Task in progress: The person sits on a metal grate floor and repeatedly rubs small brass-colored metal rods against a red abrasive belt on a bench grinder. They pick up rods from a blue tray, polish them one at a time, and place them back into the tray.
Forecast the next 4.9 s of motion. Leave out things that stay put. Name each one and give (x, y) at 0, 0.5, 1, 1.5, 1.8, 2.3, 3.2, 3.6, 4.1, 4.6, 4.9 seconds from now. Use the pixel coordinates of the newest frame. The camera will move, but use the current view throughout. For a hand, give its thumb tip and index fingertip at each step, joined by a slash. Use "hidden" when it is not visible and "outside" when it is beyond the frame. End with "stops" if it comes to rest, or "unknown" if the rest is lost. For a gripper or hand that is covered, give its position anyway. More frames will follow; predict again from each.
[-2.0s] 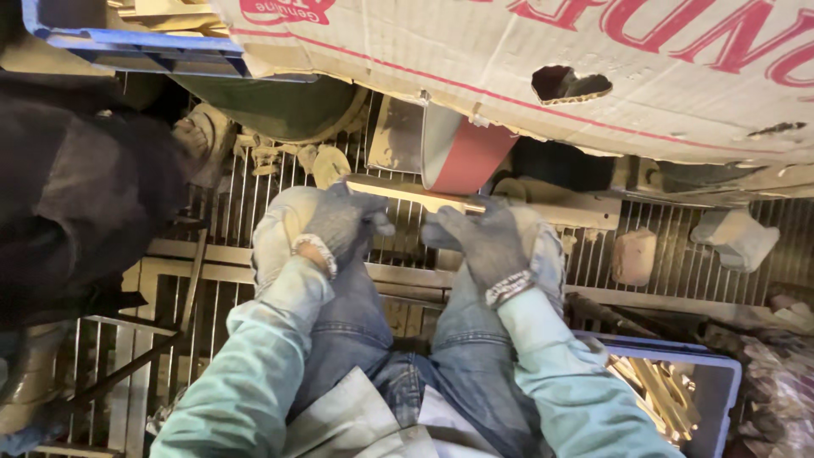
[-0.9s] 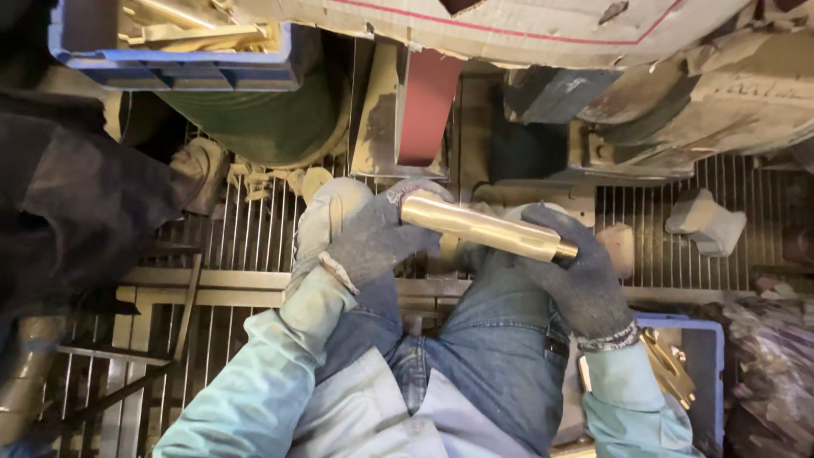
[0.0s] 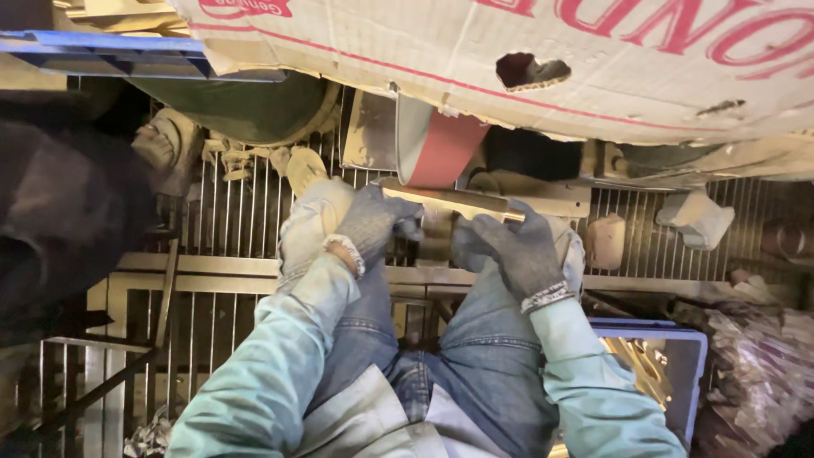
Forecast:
brass handle bar: (452, 201) (371, 195) (476, 208) (406, 203) (369, 202) (482, 206) (378, 200) (486, 202) (399, 200) (420, 202) (483, 202)
left hand: (414, 206)/(415, 212) (338, 203)/(339, 208) (433, 212)/(435, 220) (372, 209)/(375, 215) (338, 209)/(337, 213) (442, 209)/(444, 213) (351, 205)/(351, 214) (443, 206)/(441, 211) (368, 204)/(369, 212) (387, 201)/(387, 207) (443, 201)/(440, 204)
right hand: (479, 221)/(480, 207) (402, 208)/(399, 204) (503, 226)/(500, 215) (436, 215)/(435, 206) (401, 212)/(398, 208) (509, 224)/(504, 215) (411, 209)/(411, 207) (510, 216)/(503, 210) (430, 209)/(428, 209) (449, 208)/(445, 210) (508, 211)/(501, 214)

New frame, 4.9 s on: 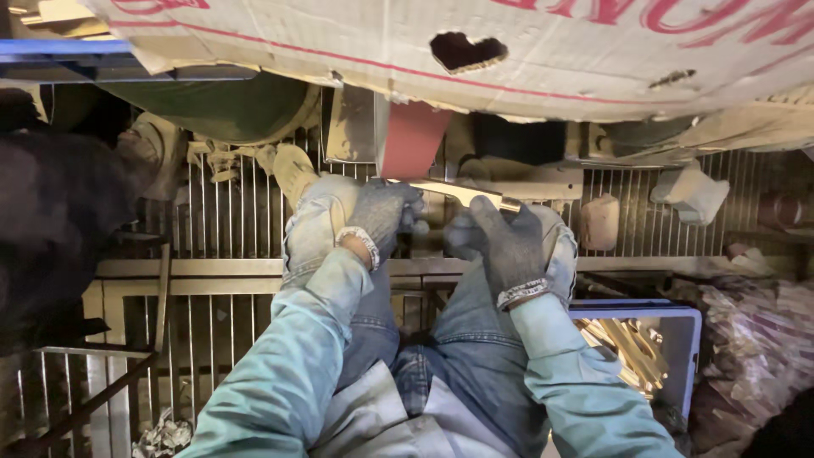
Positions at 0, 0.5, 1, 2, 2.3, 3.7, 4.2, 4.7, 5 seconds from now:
brass handle bar: (453, 192) (354, 195) (416, 200) (342, 194) (393, 193) (437, 249) (445, 227) (410, 196) (393, 190)
left hand: (414, 193)/(412, 196) (324, 198)/(321, 205) (381, 203)/(382, 210) (309, 201)/(308, 202) (360, 203)/(366, 209) (396, 266)/(402, 237) (406, 228)/(411, 216) (376, 193)/(378, 189) (361, 190)/(360, 186)
right hand: (475, 201)/(471, 203) (381, 201)/(381, 209) (441, 207)/(438, 209) (369, 199)/(368, 218) (418, 201)/(415, 207) (462, 275)/(468, 236) (462, 256)/(471, 226) (421, 211)/(428, 197) (405, 205)/(429, 192)

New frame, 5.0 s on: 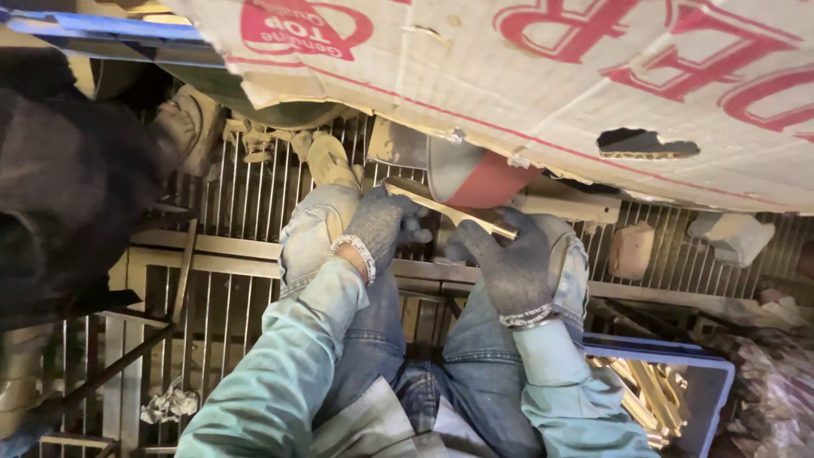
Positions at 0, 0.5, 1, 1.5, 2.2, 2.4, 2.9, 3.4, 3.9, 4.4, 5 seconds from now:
brass handle bar: (450, 209) (518, 255) (543, 336) (533, 278) (446, 194) (464, 198) (526, 261) (473, 315) (296, 176) (201, 11) hidden
left hand: (416, 203)/(414, 199) (478, 247)/(479, 249) (493, 342)/(511, 305) (477, 273)/(481, 256) (409, 190)/(411, 185) (427, 192)/(427, 191) (472, 250)/(472, 244) (398, 303)/(429, 307) (206, 186)/(251, 187) (245, 106)/(249, 100) (412, 234)/(422, 233)
right hand: (465, 228)/(487, 215) (537, 287)/(541, 266) (560, 366)/(578, 322) (554, 314)/(569, 278) (467, 206)/(468, 202) (487, 212)/(492, 205) (546, 298)/(551, 271) (484, 333)/(492, 290) (471, 292)/(469, 258) (471, 278)/(471, 247) (679, 350)/(678, 344)

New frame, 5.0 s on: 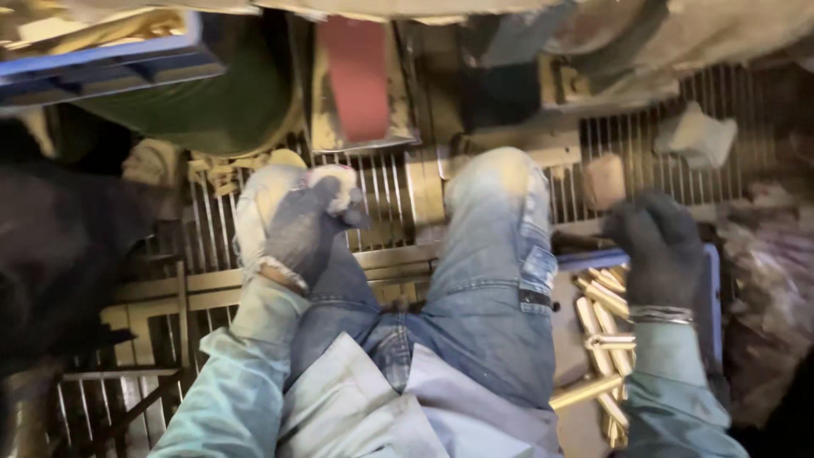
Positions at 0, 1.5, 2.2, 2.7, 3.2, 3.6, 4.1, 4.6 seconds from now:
brass handle bar: hidden (413, 264) (423, 154) (379, 138) (319, 140) (410, 142) (468, 200) (425, 147)
left hand: (333, 186)/(345, 183) (353, 216)/(371, 236) (382, 162)/(386, 156) (342, 149)/(343, 147) (290, 151)/(290, 156) (380, 150)/(375, 148) (418, 207)/(424, 183) (388, 154)/(390, 152)
right hand: (626, 225)/(625, 219) (452, 283)/(421, 244) (445, 172)/(450, 153) (399, 141)/(413, 134) (345, 144)/(349, 148) (432, 146)/(436, 140) (496, 225)/(500, 182) (453, 155)/(455, 148)

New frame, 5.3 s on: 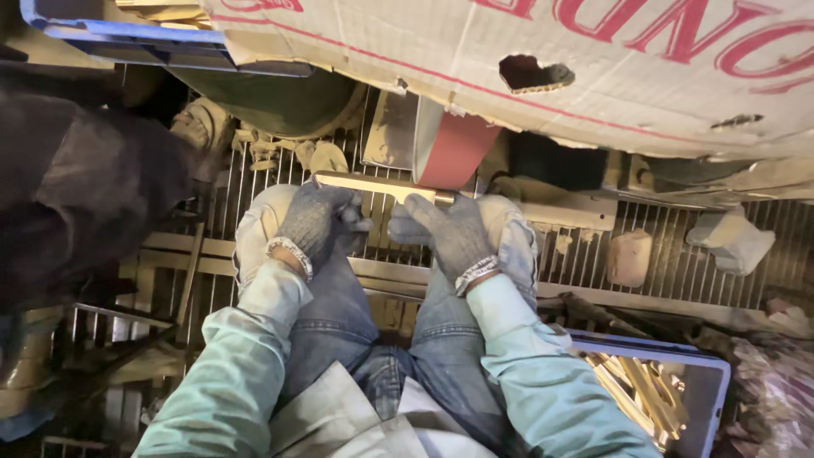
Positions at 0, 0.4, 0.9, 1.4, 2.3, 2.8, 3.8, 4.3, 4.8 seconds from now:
brass handle bar: (384, 188) (475, 203) (443, 194) (457, 199) (388, 190) (503, 203) (493, 204) (425, 194) (465, 201)
left hand: (352, 191)/(353, 200) (438, 199)/(436, 201) (409, 197)/(407, 204) (418, 198)/(417, 203) (363, 224)/(364, 216) (459, 201)/(458, 205) (452, 197)/(453, 208) (394, 199)/(396, 205) (426, 201)/(426, 207)
right hand: (415, 200)/(414, 197) (502, 219)/(496, 212) (468, 207)/(461, 204) (487, 211)/(480, 209) (420, 199)/(415, 203) (526, 219)/(517, 219) (515, 217)/(506, 223) (453, 205)/(447, 209) (491, 215)/(483, 216)

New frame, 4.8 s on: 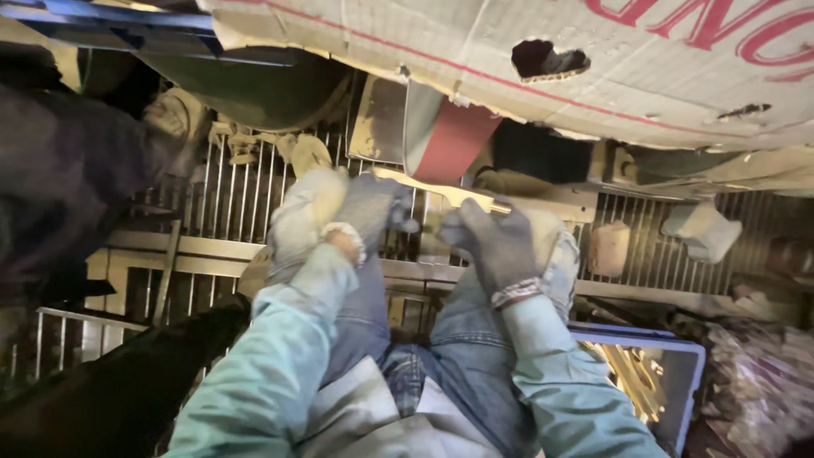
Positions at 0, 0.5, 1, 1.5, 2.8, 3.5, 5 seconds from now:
brass handle bar: (443, 191) (447, 193) (391, 183) (463, 195) (488, 213) (505, 299) (365, 166)
left hand: (403, 191)/(404, 197) (412, 189)/(411, 192) (354, 183)/(354, 189) (424, 190)/(423, 191) (446, 204)/(447, 206) (462, 303)/(477, 270) (330, 169)/(331, 174)
right hand: (468, 204)/(461, 206) (472, 204)/(462, 212) (417, 196)/(413, 200) (487, 209)/(477, 213) (516, 229)/(504, 232) (520, 336)/(533, 287) (392, 177)/(389, 186)

